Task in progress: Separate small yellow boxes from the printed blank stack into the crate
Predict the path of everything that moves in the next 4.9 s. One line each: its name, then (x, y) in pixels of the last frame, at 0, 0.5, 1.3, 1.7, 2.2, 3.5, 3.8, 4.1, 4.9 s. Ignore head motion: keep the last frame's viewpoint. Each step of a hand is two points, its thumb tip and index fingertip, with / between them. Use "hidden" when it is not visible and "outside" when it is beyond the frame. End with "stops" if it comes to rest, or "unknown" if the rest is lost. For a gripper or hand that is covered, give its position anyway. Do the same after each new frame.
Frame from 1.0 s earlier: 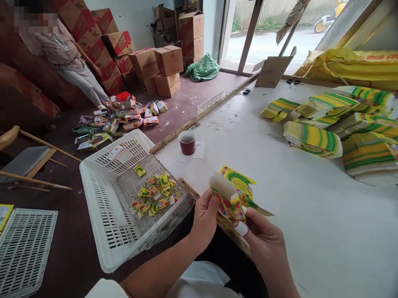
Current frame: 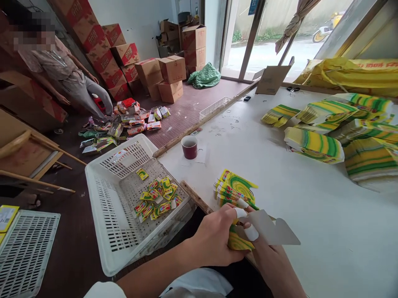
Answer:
small yellow printed box: (241, 234) (231, 228) (227, 218) (230, 216) (218, 208) hidden hidden hidden hidden
small yellow printed box: hidden hidden hidden hidden (240, 184) (217, 208) (211, 205) (217, 205) (233, 222)
left hand: (249, 253)/(245, 217) (236, 239)/(232, 209) (225, 228)/(226, 208) (224, 226)/(228, 202) (213, 217)/(211, 192) (213, 201)/(232, 199) (217, 207)/(218, 201) (226, 216)/(221, 201) (234, 241)/(228, 206)
right hand: (242, 221)/(234, 202) (234, 230)/(229, 208) (233, 224)/(227, 203) (232, 228)/(226, 224) (237, 214)/(240, 199) (224, 231)/(228, 232) (213, 229)/(221, 214) (229, 221)/(228, 224) (247, 217)/(255, 192)

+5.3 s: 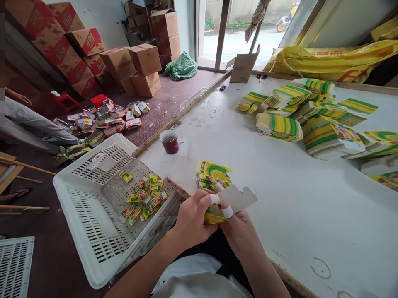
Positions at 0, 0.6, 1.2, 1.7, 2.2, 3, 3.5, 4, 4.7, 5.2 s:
small yellow printed box: (218, 210) (207, 204) (178, 184) hidden hidden hidden hidden hidden hidden hidden
small yellow printed box: hidden hidden (217, 171) (217, 174) (192, 195) (213, 207) (219, 216) (208, 208) (205, 202) hidden
left hand: (214, 218)/(216, 198) (206, 213)/(202, 196) (183, 195)/(172, 179) (198, 204)/(192, 189) unknown
right hand: (224, 199)/(210, 185) (215, 208)/(209, 190) (223, 189)/(227, 177) (231, 187)/(231, 187) (198, 216)/(206, 208) (224, 202)/(233, 180) (221, 198)/(206, 187) (217, 212)/(205, 193) (214, 208)/(208, 193) (230, 183)/(227, 181)

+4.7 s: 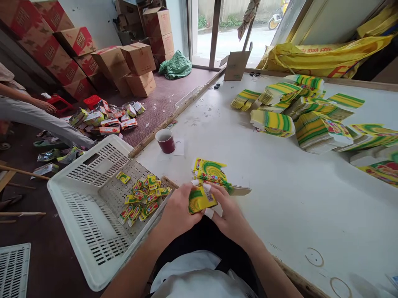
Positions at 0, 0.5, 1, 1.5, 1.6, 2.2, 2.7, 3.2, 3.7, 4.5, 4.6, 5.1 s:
small yellow printed box: (210, 168) (213, 167) (196, 203) (198, 195) (202, 200) (211, 208) (208, 206) (206, 203) (150, 179) hidden hidden hidden
small yellow printed box: hidden hidden hidden hidden hidden hidden hidden hidden (210, 168) (211, 168) (211, 168) (182, 197)
left hand: (199, 206)/(195, 187) (193, 200)/(187, 186) (205, 202)/(211, 190) unknown
right hand: (212, 204)/(206, 190) (226, 179)/(224, 177) (202, 211)/(208, 209) (204, 209)/(206, 204) (212, 204)/(214, 207) (219, 200)/(224, 177) (213, 206)/(204, 187) (213, 211)/(205, 206) (221, 180)/(222, 174) (226, 178)/(221, 178) (227, 178)/(223, 178) (193, 216)/(198, 215)

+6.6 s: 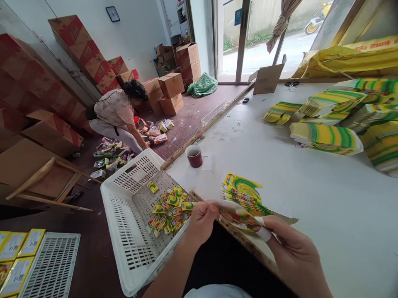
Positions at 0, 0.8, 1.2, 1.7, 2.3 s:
small yellow printed box: (236, 216) (247, 235) (238, 229) (242, 226) hidden
left hand: (211, 203)/(230, 213) (247, 251)/(245, 221) (239, 239)/(230, 213) (243, 244)/(238, 211) (220, 217)/(210, 198)
right hand: (260, 228)/(252, 227) (246, 227)/(241, 201) (249, 231)/(229, 219) (250, 238)/(236, 223) (261, 203)/(258, 201)

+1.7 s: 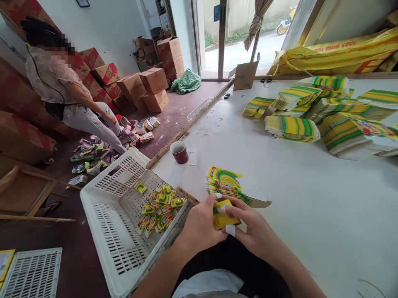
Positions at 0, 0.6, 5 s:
left hand: (227, 231)/(221, 201) (205, 210)/(196, 192) unknown
right hand: (232, 224)/(219, 213) (241, 192)/(238, 190) unknown

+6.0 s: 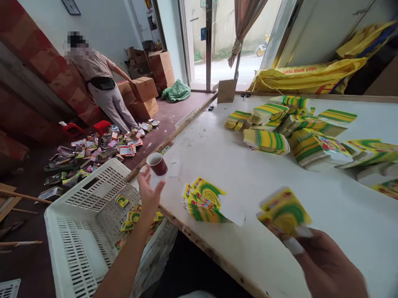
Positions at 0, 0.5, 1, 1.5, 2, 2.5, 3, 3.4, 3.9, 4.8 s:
small yellow printed box: hidden (193, 230) (199, 231) (208, 255) (209, 252) (200, 238) (196, 231) hidden hidden hidden
small yellow printed box: hidden hidden hidden hidden hidden hidden (208, 193) (209, 192) (204, 194) (193, 229)
left hand: (167, 180)/(151, 168) (174, 218)/(194, 215) (190, 225)/(197, 220) (222, 291)/(213, 242) (213, 267)/(212, 233) (203, 250)/(199, 226) (196, 241)/(192, 216) (170, 225)/(163, 211) (193, 228)/(190, 219) (187, 234)/(190, 216)

